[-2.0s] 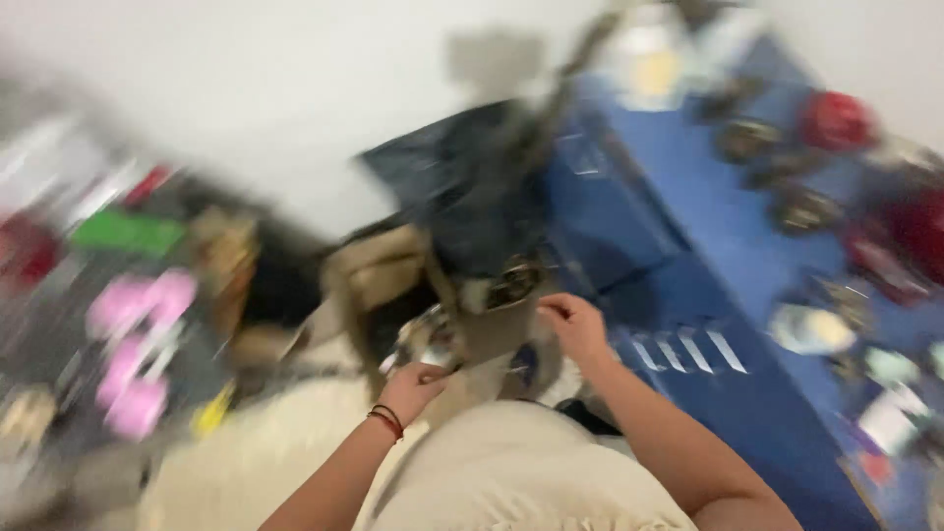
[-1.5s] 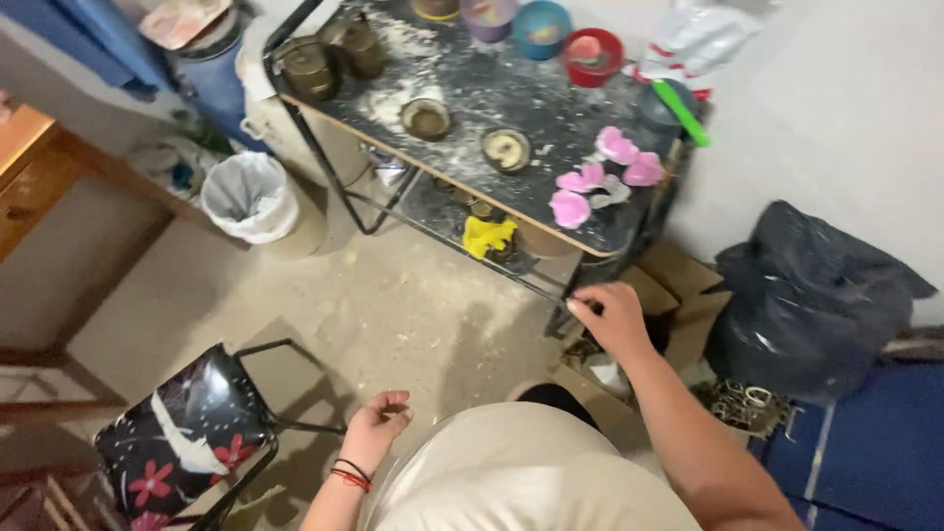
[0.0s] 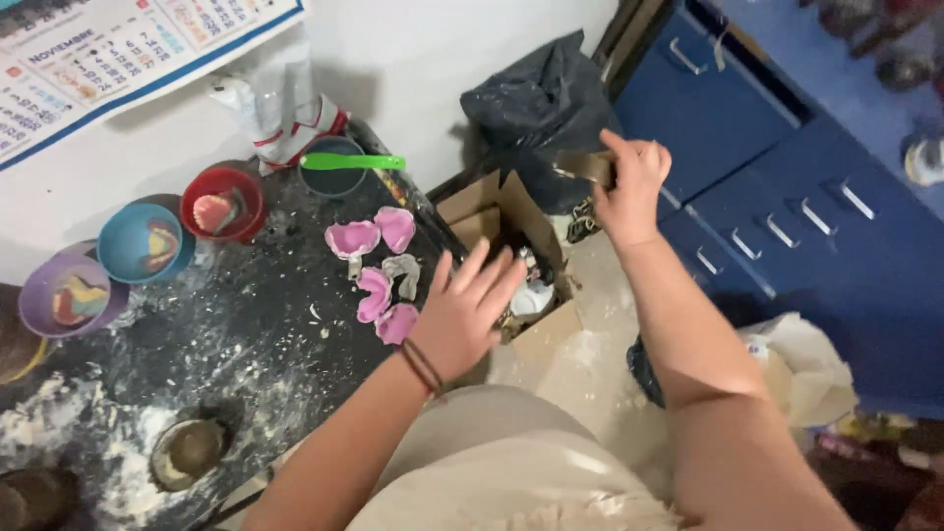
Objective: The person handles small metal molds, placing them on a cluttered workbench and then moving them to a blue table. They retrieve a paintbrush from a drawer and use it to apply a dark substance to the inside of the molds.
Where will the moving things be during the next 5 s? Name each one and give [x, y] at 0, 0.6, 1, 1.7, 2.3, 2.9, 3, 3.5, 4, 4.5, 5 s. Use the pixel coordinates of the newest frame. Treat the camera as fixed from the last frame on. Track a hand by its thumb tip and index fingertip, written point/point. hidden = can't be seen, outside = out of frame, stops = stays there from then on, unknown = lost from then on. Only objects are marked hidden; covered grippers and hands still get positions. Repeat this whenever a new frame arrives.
brass flask base with cream plaster center: [584, 167] [512, 194] [399, 335] [306, 417] [289, 385] [295, 363] stops
left hand: [505, 338]/[523, 265] [470, 326]/[471, 265] [409, 361]/[353, 297] [336, 445]/[237, 390] [256, 479]/[174, 445] outside outside outside outside outside outside
right hand: [599, 180]/[605, 131] [521, 212]/[529, 169] [393, 322]/[372, 276] [317, 414]/[282, 351] [329, 402]/[263, 357] outside outside outside outside outside outside

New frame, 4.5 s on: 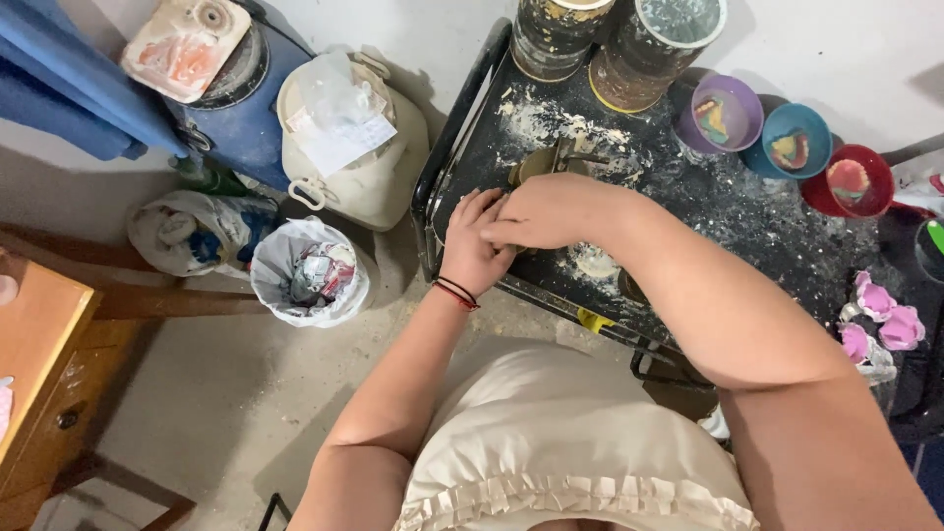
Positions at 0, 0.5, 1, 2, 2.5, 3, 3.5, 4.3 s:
deep brass flask cup: hidden [514, 250] [549, 254] [557, 263] [556, 259] [665, 208] [693, 195] outside
metal screw clamp frame: [506, 221] [506, 224] [448, 224] [438, 247] [443, 275] [495, 287] [498, 292] [775, 398]
left hand: [509, 237]/[507, 199] [509, 232]/[509, 211] [448, 228]/[441, 215] [429, 254]/[430, 250] [435, 288]/[432, 267] [487, 294]/[487, 276] [489, 298]/[489, 283] [754, 388]/[768, 376]
right hand: [485, 227]/[509, 243] [508, 276]/[526, 193] [540, 285]/[561, 211] [571, 299]/[544, 228] [570, 288]/[550, 227] [651, 250]/[680, 176] [676, 236]/[713, 162] outside

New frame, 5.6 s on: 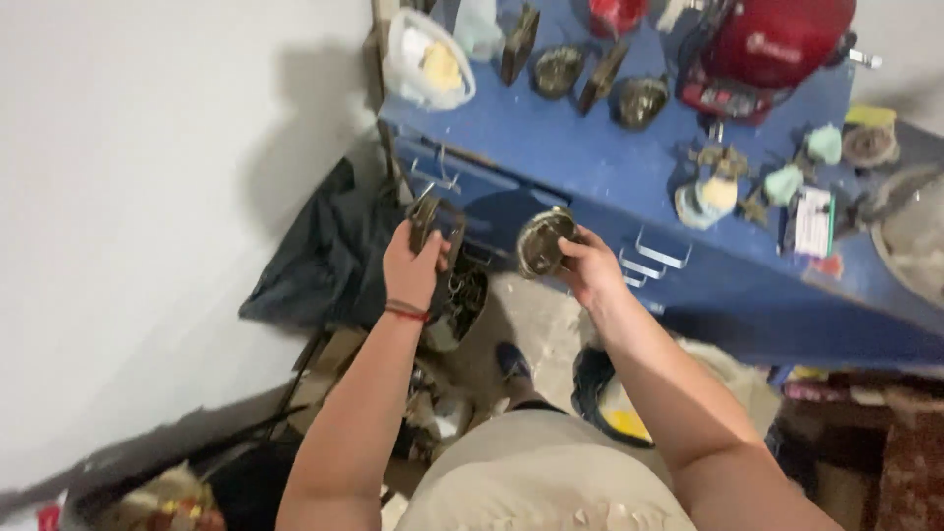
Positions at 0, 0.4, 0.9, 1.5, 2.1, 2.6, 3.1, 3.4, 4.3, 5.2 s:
deep brass flask cup: [546, 243] [525, 126] [525, 131] [521, 127] hidden hidden hidden hidden hidden hidden
metal screw clamp frame: [434, 226] [479, 84] [486, 87] [483, 84] hidden hidden hidden hidden hidden hidden
left hand: [433, 232]/[433, 227] [479, 95]/[468, 88] [486, 94]/[475, 85] [476, 125]/[450, 101] outside outside outside outside outside outside
right hand: [557, 236]/[571, 225] [535, 112]/[548, 117] [536, 125]/[553, 125] [541, 128]/[555, 126] [460, 348]/[433, 317] outside outside outside outside outside

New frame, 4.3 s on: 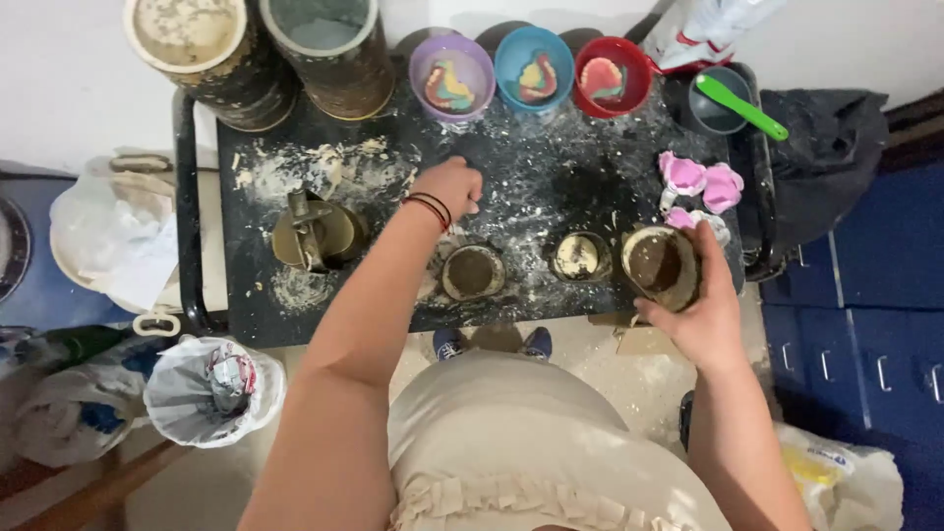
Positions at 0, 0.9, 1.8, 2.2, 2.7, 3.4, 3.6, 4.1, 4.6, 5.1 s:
brass flask base with dark center: [659, 265] [919, 395] outside outside [850, 348] [621, 322] [568, 312] [483, 290] [455, 193] hidden
deep brass flask cup: [317, 235] [317, 235] [317, 235] [317, 235] [317, 235] [317, 235] [317, 235] [317, 235] [317, 235] [343, 230]
left hand: [476, 209]/[474, 202] [864, 298]/[869, 285] [848, 367]/[860, 325] [844, 403]/[844, 363] [798, 360]/[928, 313] [608, 363]/[624, 272] [554, 354]/[557, 262] [492, 324]/[470, 240] [333, 288]/[294, 267] [341, 238]/[294, 196]
right hand: [637, 305]/[706, 223] [885, 419]/outside outside outside [852, 332]/[881, 283] [616, 320]/[611, 258] [561, 312]/[556, 256] [499, 332]/[473, 247] [468, 226]/[450, 149] [313, 223]/[306, 210]

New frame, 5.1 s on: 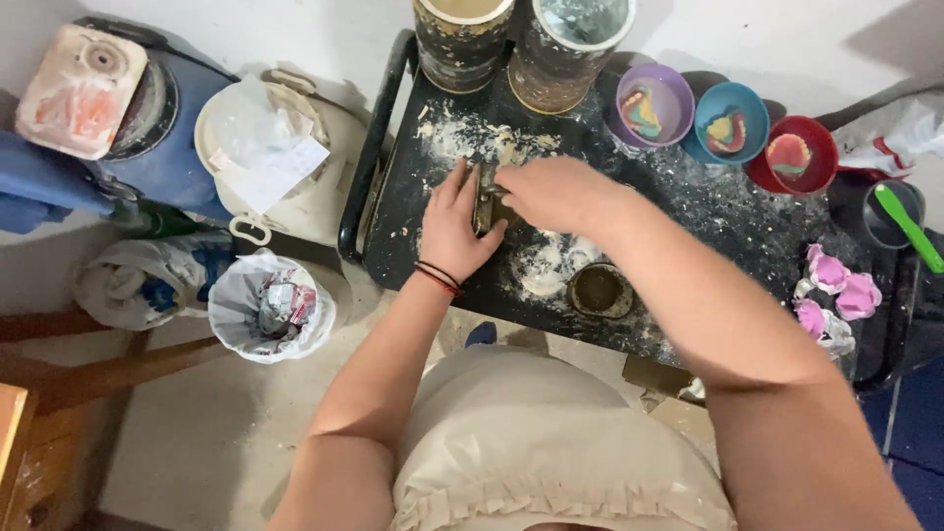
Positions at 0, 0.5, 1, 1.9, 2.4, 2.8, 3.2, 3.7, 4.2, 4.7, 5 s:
deep brass flask cup: [499, 211] [513, 232] [514, 233] [516, 235] [511, 225] [522, 236] [532, 246] [708, 229] outside outside outside
metal screw clamp frame: [484, 198] [493, 220] [492, 221] [493, 218] [496, 211] [503, 214] [437, 213] [448, 278] [560, 285] [868, 485] outside
left hand: [503, 218]/[478, 166] [504, 234]/[506, 193] [502, 237]/[505, 194] [501, 235]/[503, 196] [504, 232]/[501, 198] [508, 222]/[502, 206] [452, 230]/[437, 215] [449, 283]/[431, 278] [562, 290]/[548, 278] [891, 505]/[872, 483] outside
right hand: [507, 197]/[494, 182] [534, 214]/[517, 208] [476, 233]/[542, 240] [478, 206]/[526, 195] [550, 209]/[517, 149] [511, 256]/[531, 170] [536, 281]/[557, 203] [703, 272]/[740, 200] outside outside outside

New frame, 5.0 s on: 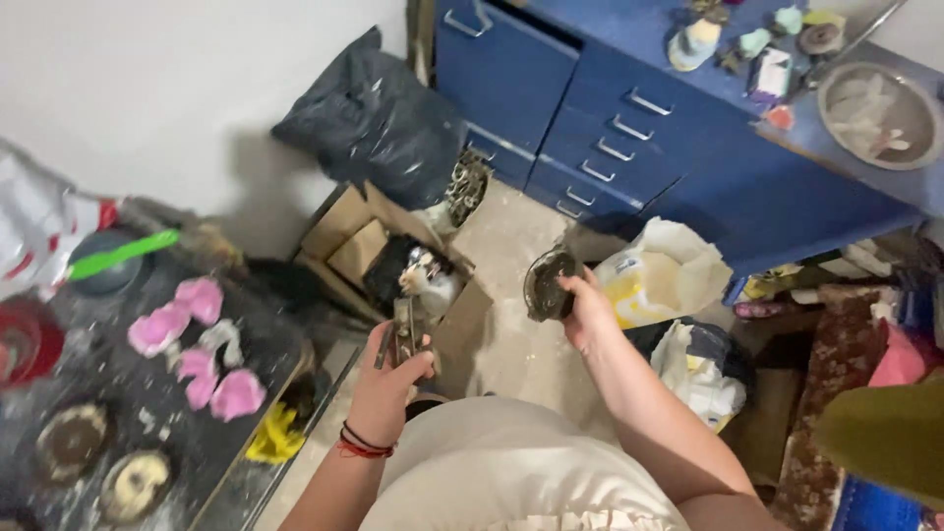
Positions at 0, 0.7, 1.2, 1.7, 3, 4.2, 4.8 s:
brass flask base with dark center: [72, 440] [72, 440] [72, 440] [72, 440] [72, 440] [20, 478] [251, 326]
deep brass flask cup: [550, 283] [611, 112] [608, 7] [616, 13] hidden hidden hidden
metal screw clamp frame: [406, 333] [511, 70] outside outside hidden hidden hidden
left hand: [432, 358]/[400, 321] [519, 81]/[503, 69] [588, 1]/outside outside [456, 513]/[436, 520] outside [224, 396]/[161, 341]
right hand: [559, 277]/[573, 260] [622, 103]/[630, 105] outside/[629, 9] [622, 15]/[630, 21] [400, 295]/[377, 274] [79, 481]/outside [245, 348]/[223, 286]

